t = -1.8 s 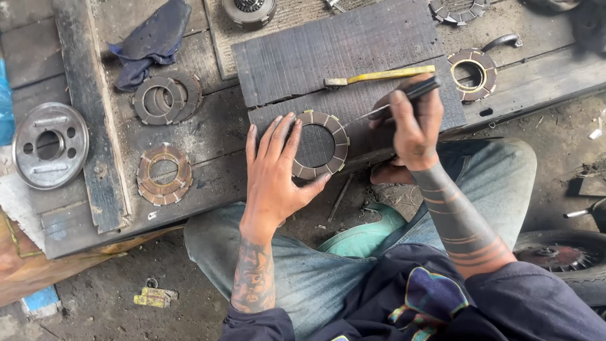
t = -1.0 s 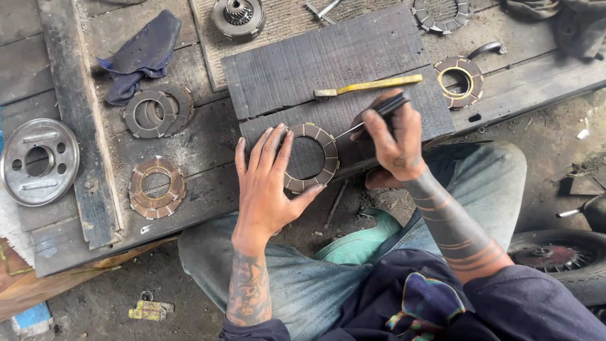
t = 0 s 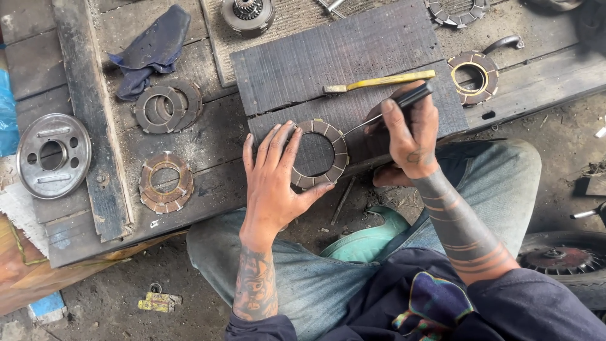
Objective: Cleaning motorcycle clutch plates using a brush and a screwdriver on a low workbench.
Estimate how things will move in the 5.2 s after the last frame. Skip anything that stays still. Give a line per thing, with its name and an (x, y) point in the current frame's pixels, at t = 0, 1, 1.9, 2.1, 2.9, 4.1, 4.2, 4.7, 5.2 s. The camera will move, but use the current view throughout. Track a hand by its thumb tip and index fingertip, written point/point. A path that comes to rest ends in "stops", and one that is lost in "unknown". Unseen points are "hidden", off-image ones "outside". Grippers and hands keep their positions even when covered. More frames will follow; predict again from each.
segmented clutch friction plate: (314, 154) (317, 154) (315, 154) (316, 152) (316, 152) (316, 148) (318, 148) (315, 140) (303, 158)
black-handled screwdriver: (386, 112) (384, 120) (382, 120) (381, 121) (390, 119) (398, 121) (397, 124) (414, 108) (406, 109)
left hand: (338, 187)/(301, 131) (333, 187)/(302, 132) (329, 187)/(301, 131) (333, 186)/(302, 130) (333, 184)/(300, 131) (345, 187)/(288, 129) (343, 190)/(291, 124) (324, 177)/(324, 154) (281, 144)/(275, 131)
right hand: (388, 103)/(391, 98) (381, 115)/(384, 113) (378, 114)/(381, 110) (370, 122)/(375, 114) (388, 111)/(390, 109) (402, 111)/(398, 112) (397, 114)/(396, 116) (424, 97)/(416, 102) (407, 100)/(403, 97)

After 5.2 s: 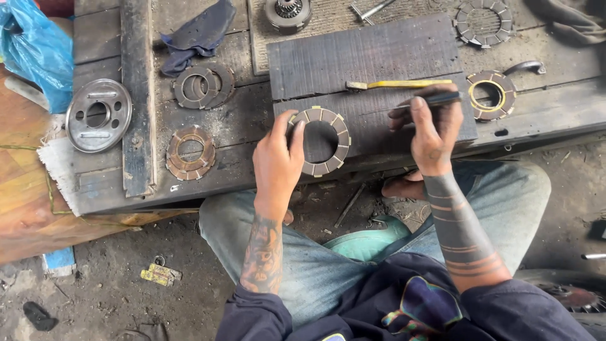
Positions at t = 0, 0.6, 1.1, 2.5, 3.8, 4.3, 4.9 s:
black-handled screwdriver: (417, 105) (384, 118) (386, 116) (384, 113) (380, 104) (391, 98) (390, 108)
left hand: (300, 124)/(296, 113) (343, 168)/(314, 117) (345, 169)/(314, 116) (333, 174)/(310, 120) (329, 175)/(311, 120) (335, 173)/(307, 123) (347, 170)/(312, 121)
right hand: (418, 97)/(416, 94) (378, 117)/(374, 116) (379, 116)/(379, 117) (380, 110)/(378, 111) (387, 94)/(388, 99) (398, 83)/(403, 87) (385, 92)/(385, 100)

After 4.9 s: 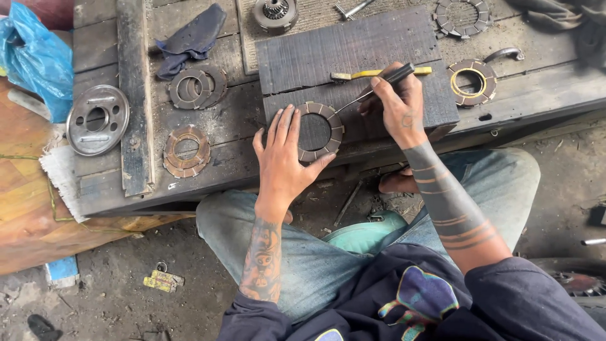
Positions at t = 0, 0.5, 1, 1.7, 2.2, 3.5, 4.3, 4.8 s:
segmented clutch friction plate: (313, 132) (315, 129) (314, 129) (318, 129) (318, 131) (322, 123) (324, 121) (347, 119)
black-handled screwdriver: (371, 93) (368, 92) (375, 91) (382, 91) (375, 95) (396, 84) (374, 99) (376, 83)
left hand: (334, 156)/(299, 111) (343, 155)/(298, 110) (331, 157)/(301, 112) (348, 158)/(296, 110) (336, 158)/(300, 112) (340, 156)/(292, 115) (335, 151)/(300, 119) (320, 130)/(309, 103)
right hand: (365, 78)/(367, 86) (359, 86)/(362, 91) (378, 77)/(383, 87) (382, 77)/(387, 87) (371, 83)/(379, 94) (405, 68)/(400, 79) (370, 87)/(370, 96) (380, 74)/(376, 85)

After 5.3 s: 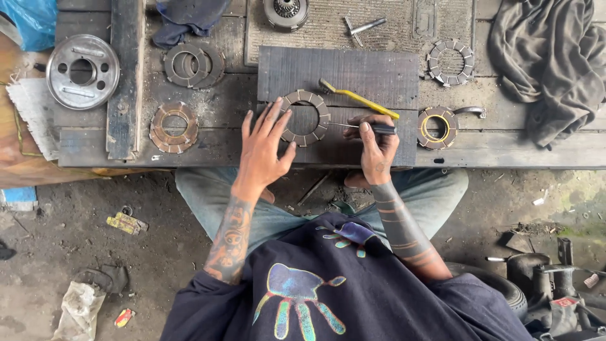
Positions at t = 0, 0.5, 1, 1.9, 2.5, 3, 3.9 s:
segmented clutch friction plate: (303, 117) (300, 127) (302, 130) (304, 133) (302, 127) stops
black-handled screwdriver: (362, 126) (390, 106) (381, 100) (368, 90) stops
yellow toothbrush: (360, 99) (360, 99) (361, 87) (347, 70) (344, 159) (336, 152) (338, 157)
left hand: (296, 144)/(291, 114) (297, 155)/(287, 143) (308, 158)/(296, 144) (312, 162)/(297, 120) (310, 155)/(289, 108) stops
right hand: (363, 122)/(361, 124) (380, 143)/(371, 109) (367, 101)/(370, 87) (344, 84)/(341, 76) (354, 175)/(341, 154) (343, 170)/(331, 147) (353, 179)/(336, 149)

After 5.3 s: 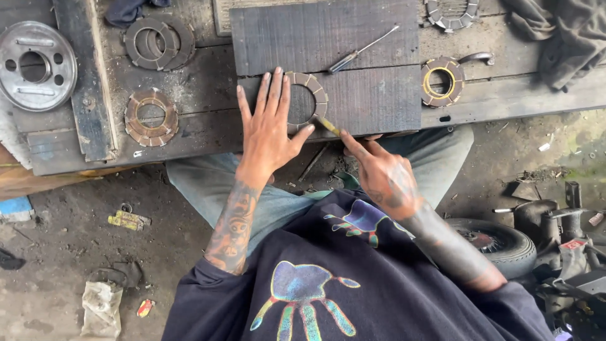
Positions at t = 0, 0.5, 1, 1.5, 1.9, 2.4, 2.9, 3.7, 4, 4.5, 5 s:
segmented clutch friction plate: (296, 103) (296, 102) (297, 103) (298, 103) (291, 106) (291, 106) (291, 103) (291, 103) (302, 113) (318, 115) (316, 109)
yellow toothbrush: (343, 135) (344, 131) (342, 131) (337, 122) (380, 142) (338, 134) (334, 133) (329, 130) (395, 124) (332, 114) (322, 109)
left hand: (312, 128)/(288, 79) (313, 128)/(288, 78) (315, 131)/(289, 79) (312, 132)/(291, 80) (300, 128)/(295, 73) (312, 132)/(293, 83) (311, 132)/(293, 82) (312, 133)/(292, 81) (336, 145)/(284, 95) (322, 149)/(308, 109) (322, 141)/(306, 105)
right hand: (358, 160)/(343, 133) (369, 155)/(349, 128) (363, 156)/(339, 124) (355, 144)/(332, 115) (388, 163)/(377, 137) (364, 156)/(338, 129) (361, 157)/(335, 129) (354, 151)/(329, 124) (406, 147)/(396, 115) (343, 140)/(330, 107) (337, 146)/(322, 105)

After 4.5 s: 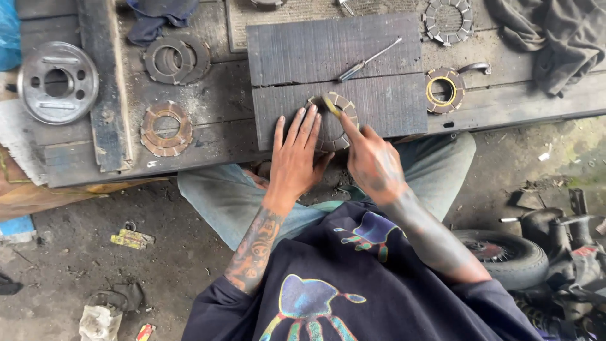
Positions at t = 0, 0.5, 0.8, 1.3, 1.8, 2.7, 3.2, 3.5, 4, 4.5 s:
segmented clutch friction plate: (329, 121) (328, 115) (329, 116) (331, 118) (325, 127) (326, 122) (326, 124) (327, 124) (323, 138) (322, 130)
yellow toothbrush: (343, 118) (333, 114) (334, 119) (329, 110) (349, 115) (323, 102) (329, 117) (328, 116) (345, 126) (318, 117)
left hand: (333, 154)/(320, 115) (334, 146)/(318, 112) (334, 146)/(319, 113) (330, 149)/(321, 114) (316, 154)/(320, 114) (331, 155)/(319, 127) (327, 155)/(319, 129) (328, 154)/(317, 129) (322, 165)/(310, 135) (325, 161)/(307, 135)
right hand: (355, 143)/(341, 113) (349, 149)/(333, 111) (348, 158)/(336, 118) (341, 148)/(328, 107) (357, 136)/(352, 100) (337, 136)/(322, 97) (347, 147)/(332, 111) (338, 148)/(327, 107) (359, 157)/(348, 121) (336, 154)/(318, 112)

